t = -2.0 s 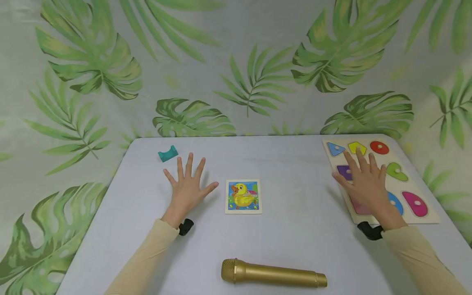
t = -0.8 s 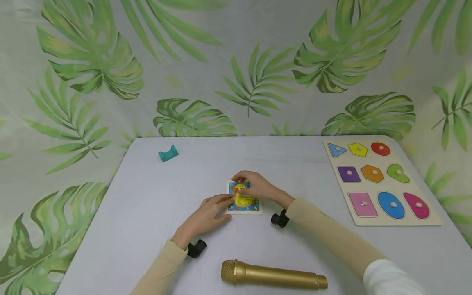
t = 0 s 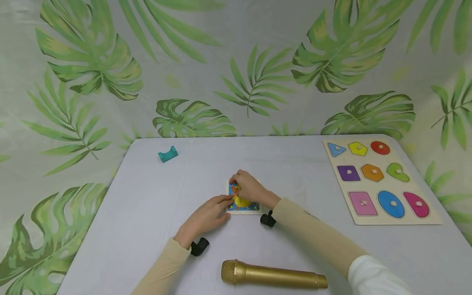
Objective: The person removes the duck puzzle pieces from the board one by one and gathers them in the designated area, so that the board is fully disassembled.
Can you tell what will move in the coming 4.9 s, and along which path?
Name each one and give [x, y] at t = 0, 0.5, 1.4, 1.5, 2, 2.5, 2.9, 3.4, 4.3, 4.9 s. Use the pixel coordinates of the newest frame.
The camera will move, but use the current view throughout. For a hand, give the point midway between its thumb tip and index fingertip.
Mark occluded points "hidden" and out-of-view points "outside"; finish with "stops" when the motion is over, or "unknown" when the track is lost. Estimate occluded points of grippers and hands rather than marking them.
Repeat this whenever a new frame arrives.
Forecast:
blue puzzle piece with duck beak: [232, 188] [233, 186] [265, 178] [270, 178] stops
puzzle piece with duck head: [243, 188] [243, 188] [243, 188] [243, 188] [243, 188] [243, 188] [243, 188] [243, 188] [243, 186] [281, 177]
left hand: [235, 206] [235, 206] [236, 206] [236, 206] [236, 205] [236, 205] [243, 206] stops
right hand: [236, 189] [233, 186] [266, 174] [272, 175] [275, 176] [275, 177] [257, 180] [245, 187] [247, 182] [283, 173]

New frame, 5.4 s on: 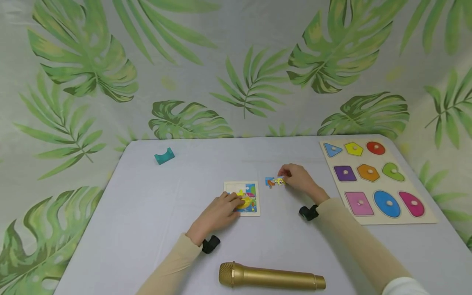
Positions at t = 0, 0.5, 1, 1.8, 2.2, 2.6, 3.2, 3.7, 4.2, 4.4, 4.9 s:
blue and green corner puzzle piece: [251, 188] [251, 188] [251, 188] [250, 187] [252, 185] [282, 176] [293, 181] stops
right hand: [284, 177] [282, 176] [256, 186] [251, 186] [255, 182] [283, 173] [296, 178] [295, 178] [283, 177] [268, 185] [257, 196]

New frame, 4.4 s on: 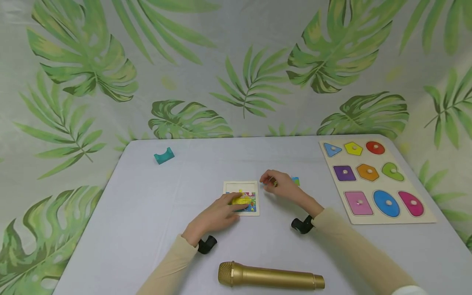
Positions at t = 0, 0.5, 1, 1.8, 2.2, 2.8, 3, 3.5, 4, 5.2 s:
puzzle piece with pink flower and duck tail: [251, 196] [251, 196] [251, 195] [273, 195] [297, 195] stops
yellow duck body puzzle piece: [243, 197] [243, 197] [243, 197] [243, 197] [243, 197] [243, 197] [243, 197] [243, 197] [241, 199] [259, 194]
right hand: [267, 185] [256, 196] [256, 194] [278, 190] [299, 190] [298, 190] [298, 188] [267, 188] [247, 194] [263, 186]

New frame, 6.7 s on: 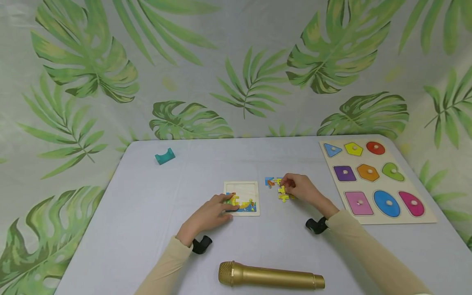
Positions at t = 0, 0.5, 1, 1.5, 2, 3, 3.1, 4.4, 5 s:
blue and yellow duck chest puzzle piece: [232, 197] [232, 197] [232, 197] [231, 198] [232, 197] [251, 192] [259, 191] [269, 193] [267, 193]
right hand: [286, 187] [286, 188] [264, 189] [240, 194] [240, 194] [257, 187] [264, 186] [275, 192] [271, 191]

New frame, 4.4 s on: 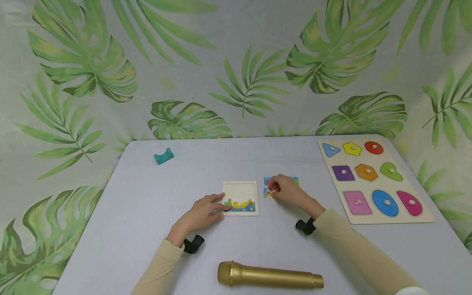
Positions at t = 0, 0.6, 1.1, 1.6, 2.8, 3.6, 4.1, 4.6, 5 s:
blue water corner puzzle piece: [250, 206] [250, 206] [250, 206] [250, 206] [251, 205] [283, 203] [297, 207] stops
left hand: [229, 210] [236, 211] [242, 214] stops
right hand: [274, 192] [270, 191] [272, 195] [269, 194] [253, 202] [286, 195] [299, 198] [298, 198] [286, 196]

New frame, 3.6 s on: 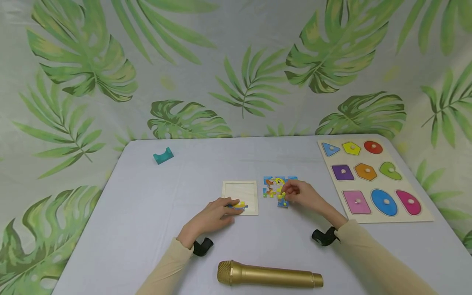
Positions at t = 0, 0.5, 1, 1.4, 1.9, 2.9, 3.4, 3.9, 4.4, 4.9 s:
blue water corner puzzle piece: [282, 202] [296, 207] stops
yellow and blue duck belly puzzle piece: [241, 206] [241, 206] [241, 206] [241, 206] [241, 206] [240, 205] [247, 202] [276, 202] [281, 206] [281, 206]
left hand: [241, 214] [241, 214] [241, 214] [241, 215] [234, 216] [230, 216] [230, 216] unknown
right hand: [286, 194] [298, 198] [298, 198] [286, 195] [261, 199] [245, 203] [252, 196] [279, 196] [285, 200] [285, 204]

